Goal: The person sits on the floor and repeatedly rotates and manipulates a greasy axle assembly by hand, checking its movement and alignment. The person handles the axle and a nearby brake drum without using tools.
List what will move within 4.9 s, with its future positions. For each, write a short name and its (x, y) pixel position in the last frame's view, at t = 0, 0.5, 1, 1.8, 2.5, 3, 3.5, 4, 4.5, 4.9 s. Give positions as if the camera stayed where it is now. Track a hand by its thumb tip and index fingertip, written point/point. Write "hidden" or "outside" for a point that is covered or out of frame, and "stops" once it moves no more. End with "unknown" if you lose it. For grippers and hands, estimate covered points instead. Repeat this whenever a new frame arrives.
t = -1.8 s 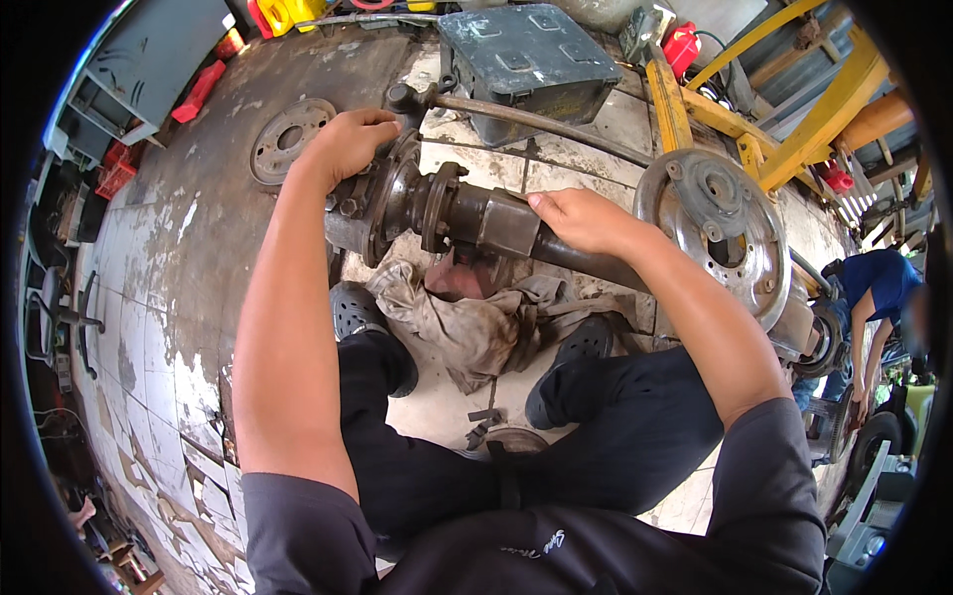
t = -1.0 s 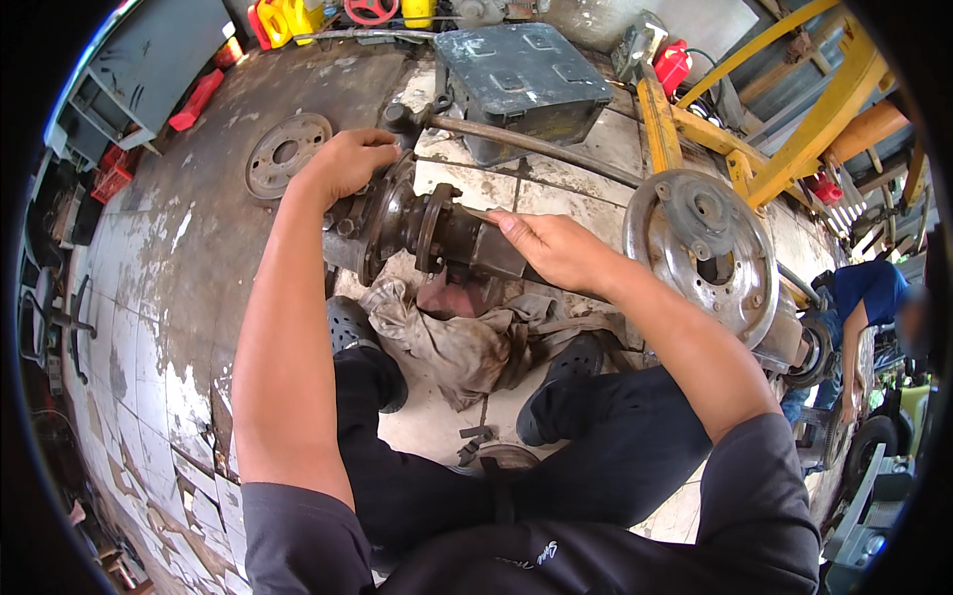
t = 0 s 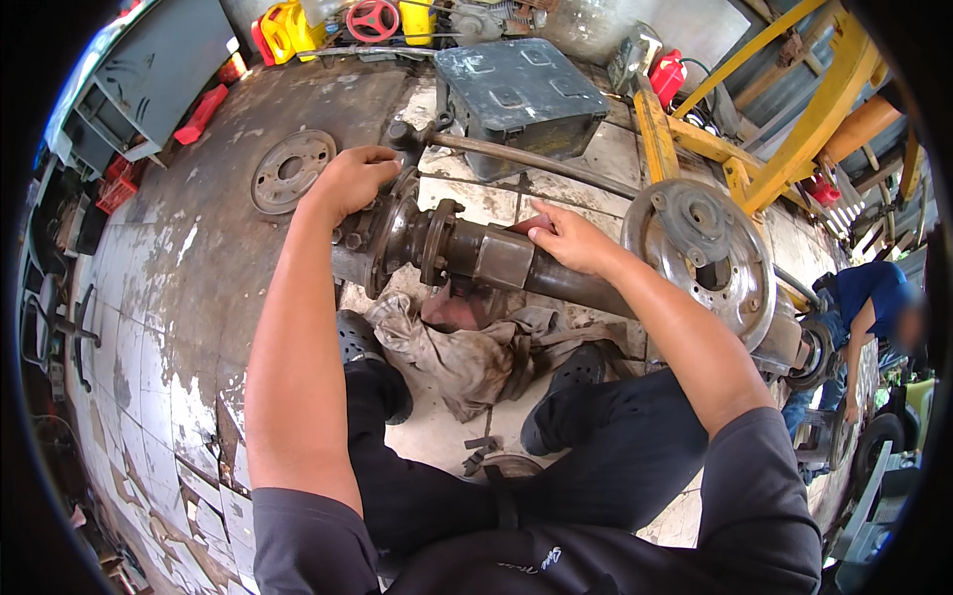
piece of reddish-brown sandpaper: (530, 225) (485, 228) (489, 229) (498, 230) (488, 230) (498, 228) (486, 232) (493, 231) (497, 228) (483, 231)
right hand: (530, 233)/(524, 211) (492, 241)/(493, 232) (498, 228)/(510, 245) (506, 229)/(523, 251) (502, 231)/(516, 257) (505, 227)/(530, 257) (498, 234)/(515, 260) (497, 238)/(505, 253) (503, 231)/(522, 256) (490, 230)/(500, 251)

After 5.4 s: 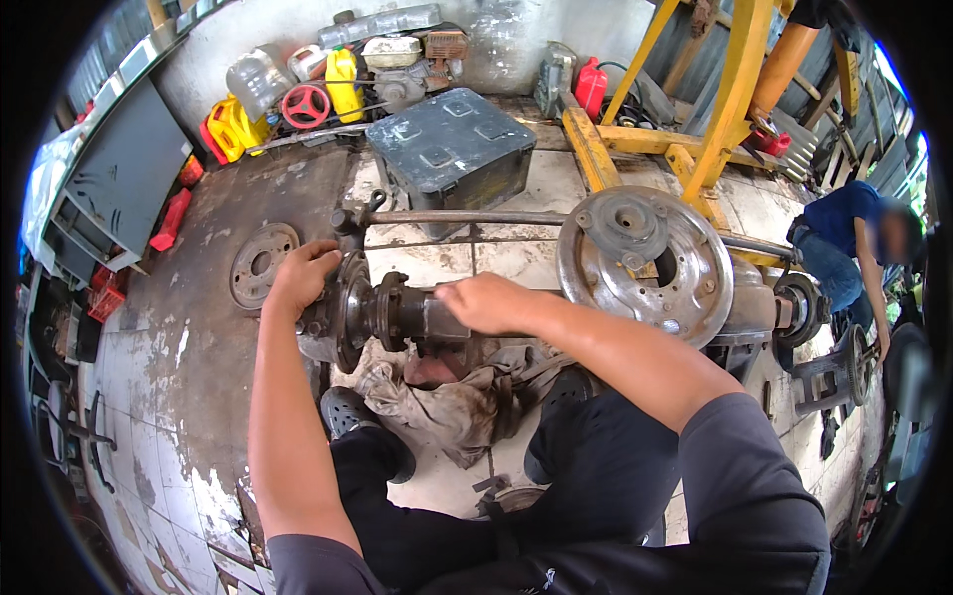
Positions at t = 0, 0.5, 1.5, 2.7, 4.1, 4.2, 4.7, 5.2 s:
piece of reddish-brown sandpaper: (439, 289) (431, 290) (430, 292) (439, 291) (482, 285) (481, 278) (456, 296) (461, 291)
left hand: (337, 254)/(335, 246) (336, 252)/(332, 245) (339, 253)/(335, 245) (335, 254)/(331, 246) (331, 263)/(320, 259) stops
right hand: (439, 292)/(451, 303) (439, 294)/(462, 308) (443, 289)/(465, 305) (445, 290)/(471, 307) (489, 277)/(508, 297) (489, 276)/(502, 296) (467, 301)/(470, 304) (465, 296)/(473, 301)

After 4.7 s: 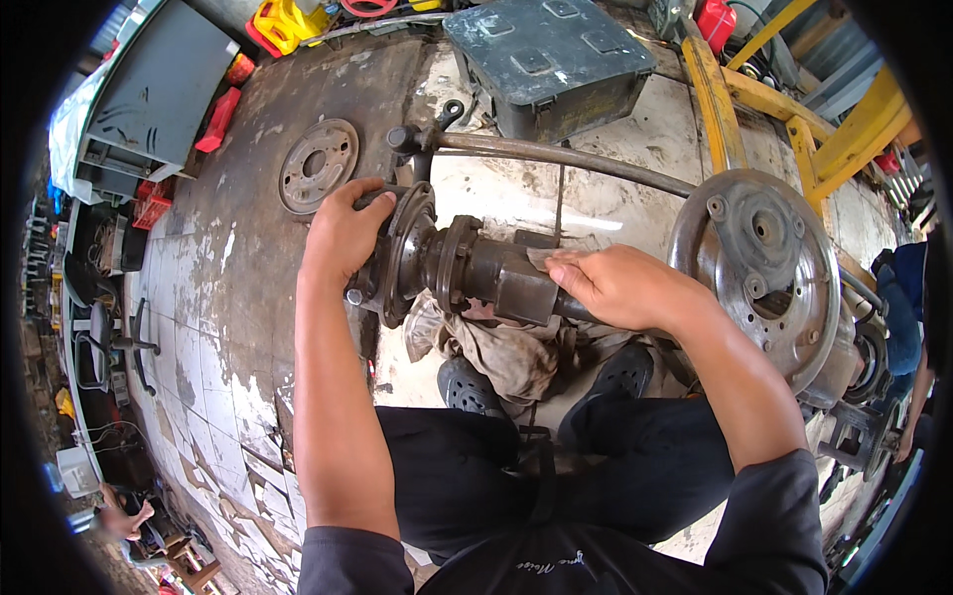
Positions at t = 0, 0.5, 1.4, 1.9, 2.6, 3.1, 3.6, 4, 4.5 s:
piece of reddish-brown sandpaper: (542, 257) (548, 249) (540, 246) (542, 244) (520, 249) (504, 238) (488, 233) stops
right hand: (555, 273)/(556, 265) (553, 263)/(560, 260) (545, 260)/(552, 267) (539, 259)/(549, 273) (524, 264)/(527, 265) (498, 255)/(515, 264) (486, 248)/(513, 270) (482, 250)/(510, 272) (490, 235)/(519, 261)

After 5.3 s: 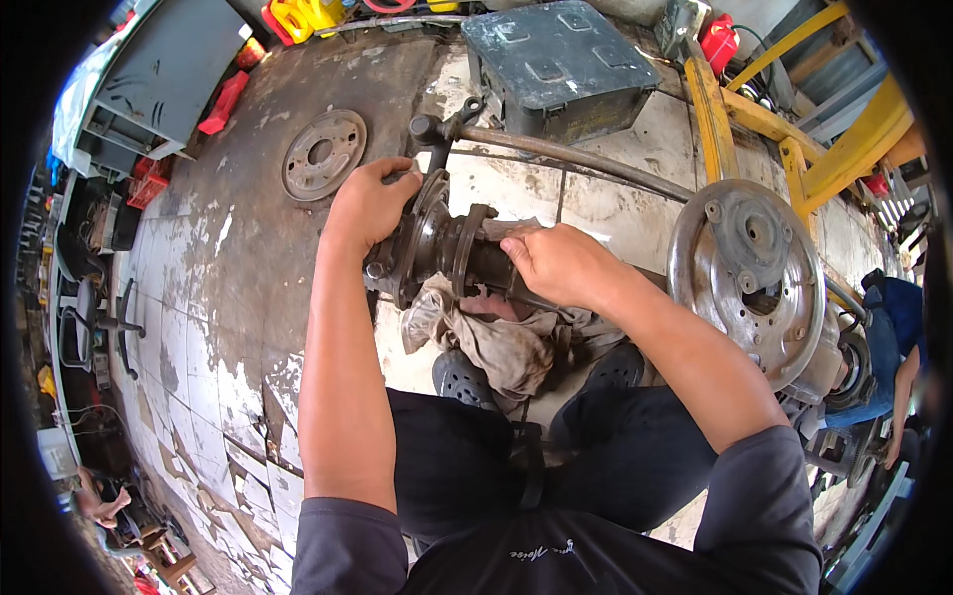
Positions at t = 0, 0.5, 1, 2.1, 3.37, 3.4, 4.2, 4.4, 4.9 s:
piece of reddish-brown sandpaper: (506, 229) (501, 232) (547, 238) (546, 240) (547, 239) (543, 239) (504, 257) (511, 240) (537, 235)
left hand: (416, 178)/(404, 166) (416, 179)/(405, 169) (415, 177)/(404, 167) (399, 168)/(395, 159) (387, 164)/(384, 156) stops
right hand: (509, 243)/(528, 264) (512, 246)/(530, 264) (554, 251)/(559, 261) (543, 258)/(553, 269) (547, 250)/(559, 258) (546, 251)/(556, 259) (518, 250)/(516, 257) (536, 233)/(533, 244) (535, 249)/(542, 257)

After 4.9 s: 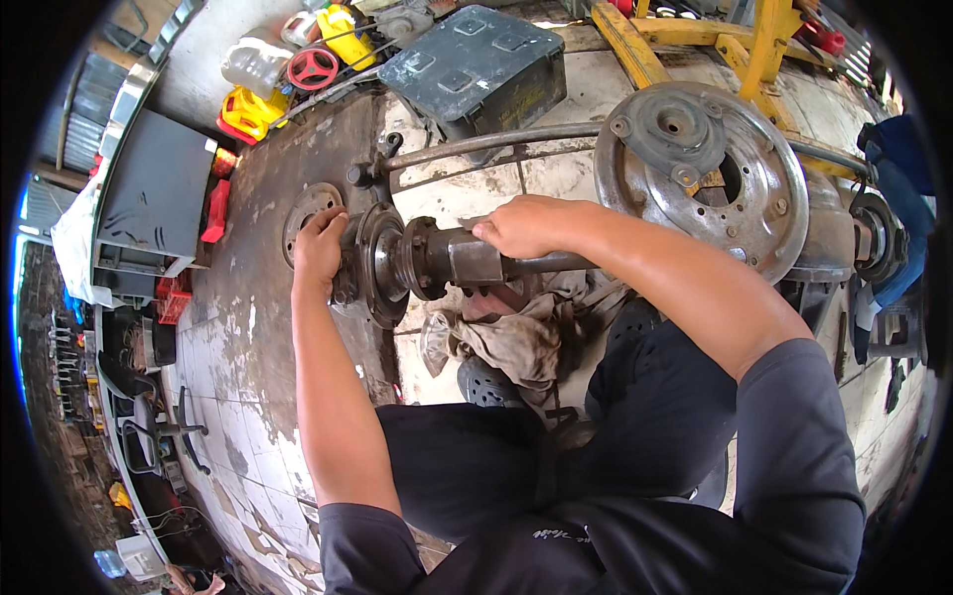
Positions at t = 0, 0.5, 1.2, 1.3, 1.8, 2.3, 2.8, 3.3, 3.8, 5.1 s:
piece of reddish-brown sandpaper: (472, 223) (445, 235) (476, 225) (470, 227) (465, 229) (466, 229) (458, 237) (455, 228) (467, 223) (466, 242)
right hand: (468, 234)/(490, 241) (454, 252)/(471, 244) (477, 283)/(497, 244) (481, 285)/(489, 239) (478, 291)/(476, 242) (481, 295)/(478, 230) (483, 299)/(458, 232) (461, 255)/(472, 244) (466, 257)/(473, 235) (510, 261)/(460, 238)

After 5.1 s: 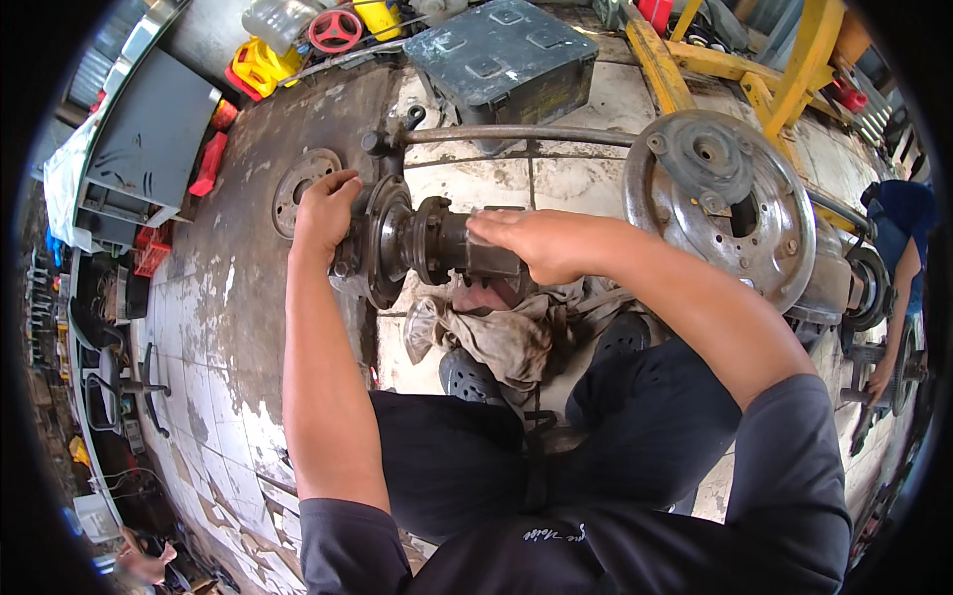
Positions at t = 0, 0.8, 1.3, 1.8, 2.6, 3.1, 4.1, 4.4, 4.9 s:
right hand: (522, 257)/(473, 226) (500, 283)/(471, 225) (534, 254)/(489, 213) (494, 270)/(473, 223) (512, 253)/(472, 218) (522, 253)/(487, 218) (516, 267)/(477, 225) (527, 255)/(485, 216) (534, 248)/(495, 214)

